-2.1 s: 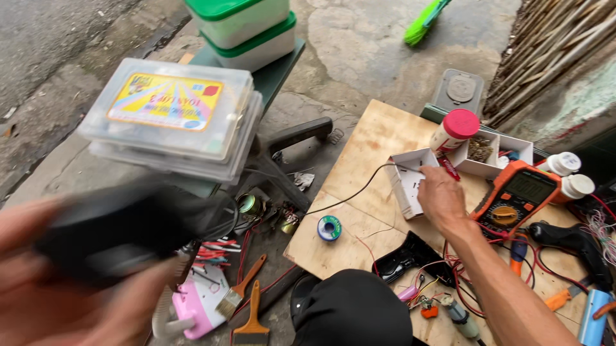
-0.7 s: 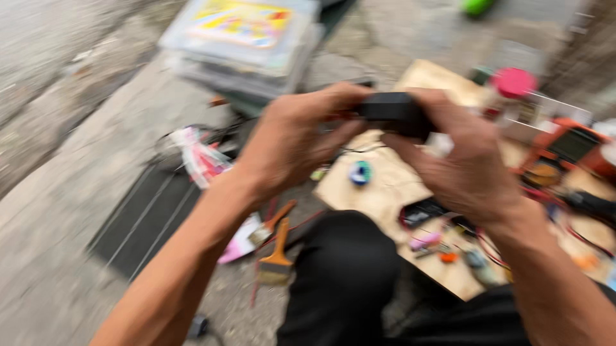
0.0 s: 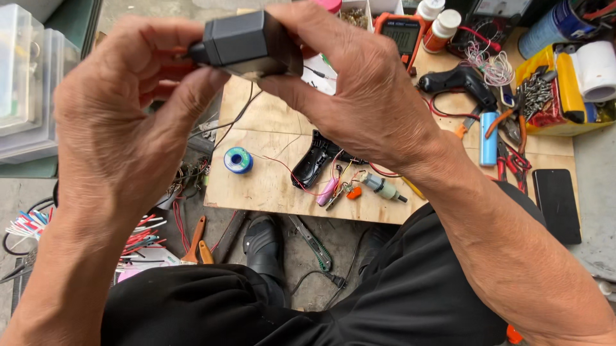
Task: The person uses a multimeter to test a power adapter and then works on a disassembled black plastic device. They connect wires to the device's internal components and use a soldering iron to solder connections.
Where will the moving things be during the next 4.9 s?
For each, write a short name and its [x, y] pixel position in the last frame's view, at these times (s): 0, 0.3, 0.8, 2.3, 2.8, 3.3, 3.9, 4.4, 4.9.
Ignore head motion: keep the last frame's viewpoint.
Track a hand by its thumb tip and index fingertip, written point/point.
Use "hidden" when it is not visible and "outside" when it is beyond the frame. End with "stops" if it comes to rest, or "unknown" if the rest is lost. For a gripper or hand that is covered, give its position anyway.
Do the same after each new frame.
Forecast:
black power adapter: [245, 45] [242, 43] [217, 55] hidden hidden [201, 158] [189, 195] [157, 206] [142, 225]
black power strip: hidden hidden hidden outside outside outside outside outside [32, 300]
left hand: [221, 72]/[208, 41] [207, 77]/[199, 40] [211, 85]/[186, 56] outside outside outside outside [109, 285]/[121, 262] [98, 257]/[145, 253]
right hand: [266, 87]/[257, 20] [266, 74]/[252, 23] [277, 87]/outside unknown

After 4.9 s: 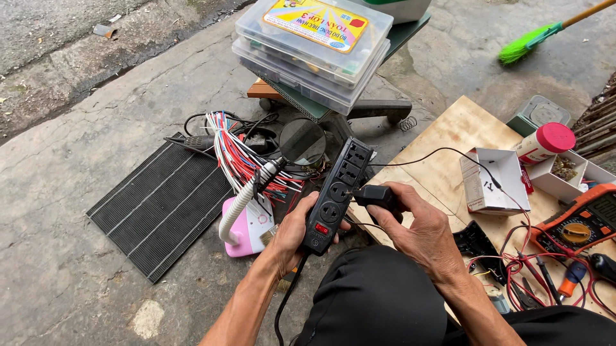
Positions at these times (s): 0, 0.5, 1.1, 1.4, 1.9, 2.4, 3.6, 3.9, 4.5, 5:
black power adapter: [375, 197] [358, 210] [354, 220] [352, 220] [291, 250] [290, 228] hidden hidden hidden hidden
black power strip: [337, 195] [335, 196] [337, 202] [336, 200] [282, 234] [292, 215] [318, 199] stops
red multimeter probe: hidden hidden hidden hidden hidden hidden hidden hidden [553, 266] [531, 263]
black multimeter probe: hidden hidden hidden hidden hidden hidden [556, 272] [556, 272] [556, 272] [544, 266]
thin cable with red and white wire ends: [495, 182] [495, 182] [495, 182] [495, 182] [495, 182] [495, 182] [573, 166] [579, 172] [561, 155] [558, 157]
left hand: [318, 190]/[342, 213] [321, 192]/[331, 206] [323, 205]/[329, 203] [320, 204]/[329, 202] [269, 236]/[297, 244] [274, 216]/[279, 222] [490, 205]/[487, 209] [479, 201]/[473, 201] [450, 188]/[451, 188] [441, 182]/[439, 177]
right hand: [372, 209]/[381, 188] [352, 223]/[355, 196] [349, 230]/[350, 204] [348, 233]/[351, 204] [416, 231]/[424, 189] [561, 228]/[562, 210] [485, 214]/[484, 219] outside/[615, 225] [510, 290]/[504, 304] [542, 275]/[543, 259]

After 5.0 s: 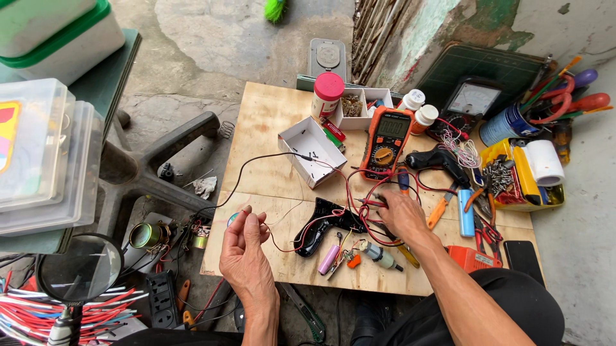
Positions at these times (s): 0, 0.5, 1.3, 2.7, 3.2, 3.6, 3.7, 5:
red multimeter probe: [373, 203] [353, 193] [315, 217] [318, 224] [315, 225] [313, 227] [313, 229] [329, 254]
black multimeter probe: [382, 199] [375, 199] [340, 221] [341, 228] [339, 230] [337, 232] [335, 233] [321, 218]
left hand: [250, 219]/[249, 210] [275, 213]/[273, 207] [287, 216]/[289, 208] [288, 218]/[289, 210] [288, 218]/[287, 213] [287, 218]/[285, 213] [289, 217]/[287, 214] [300, 224]/[299, 224]
right hand: [384, 210]/[378, 193] [364, 205]/[355, 198] [329, 225]/[324, 221] [331, 234]/[329, 233] [329, 238]/[324, 232] [325, 238]/[322, 237] [325, 240]/[325, 242] [319, 221]/[309, 215]

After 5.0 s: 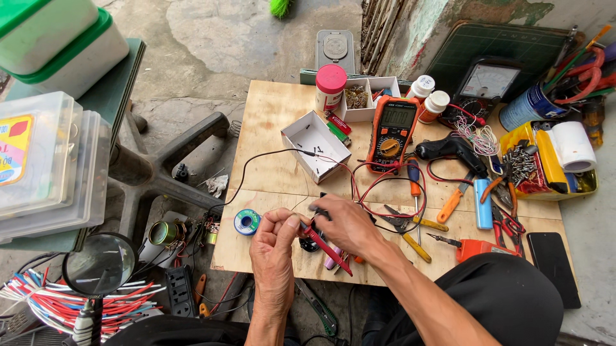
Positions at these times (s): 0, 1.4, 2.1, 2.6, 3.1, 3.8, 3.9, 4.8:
red multimeter probe: [325, 248] [314, 251] [348, 225] [355, 230] stops
black multimeter probe: [321, 212] [336, 196] [343, 196] [365, 220] [367, 223] [366, 220] [366, 221] [363, 212]
left hand: [294, 219]/[295, 219] [296, 219]/[297, 219] [326, 196]/[325, 194] [334, 201]/[334, 201] [334, 204]/[334, 204] stops
right hand: [318, 215]/[310, 209] [323, 198]/[324, 194] [335, 205]/[329, 194] [351, 202]/[344, 190] [351, 203]/[342, 194] [353, 200]/[341, 193] stops

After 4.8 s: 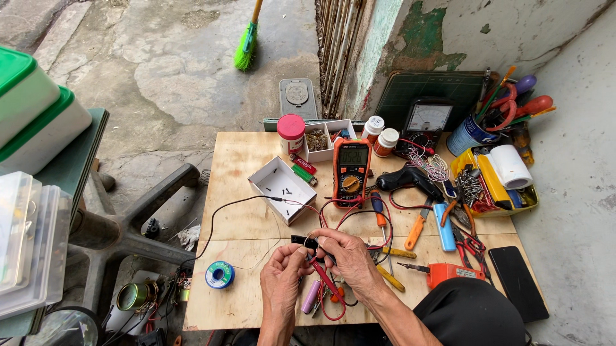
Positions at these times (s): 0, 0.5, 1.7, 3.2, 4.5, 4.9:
red multimeter probe: [323, 276] [324, 276] [389, 219] [399, 240] stops
black multimeter probe: [325, 255] [325, 255] [396, 224] [406, 240] stops
left hand: [303, 248]/[305, 248] [303, 249]/[305, 250] [282, 248]/[283, 247] [307, 237]/[308, 232] [324, 276]/[328, 272] [328, 273]/[332, 267]
right hand: [323, 240]/[307, 236] [322, 240]/[307, 236] [383, 224]/[386, 206] [316, 235]/[310, 224] [342, 262]/[335, 263] [334, 267]/[333, 269]

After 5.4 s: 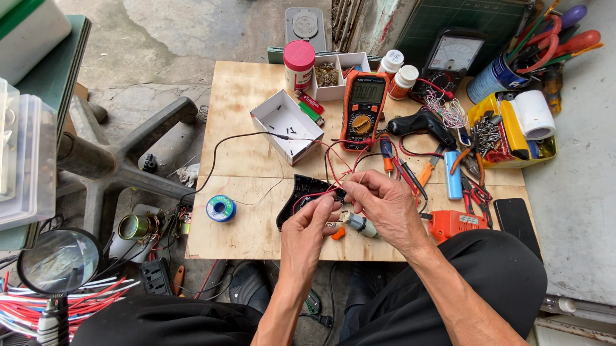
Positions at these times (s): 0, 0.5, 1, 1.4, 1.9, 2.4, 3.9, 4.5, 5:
left hand: [328, 199]/[338, 196] [324, 200]/[329, 196] [333, 198]/[341, 199] [340, 196]/[338, 191] [343, 198]/[344, 195] [316, 225]/[315, 217] [321, 184]/[321, 182] [351, 221]/[344, 221] [337, 217]/[337, 210]
right hand: [347, 186]/[343, 187] [363, 182]/[351, 171] [345, 201]/[344, 198] [348, 209]/[355, 187] [347, 204]/[338, 200] [363, 199]/[365, 202] [358, 204]/[358, 203] [355, 203]/[357, 202] [353, 207]/[354, 207]

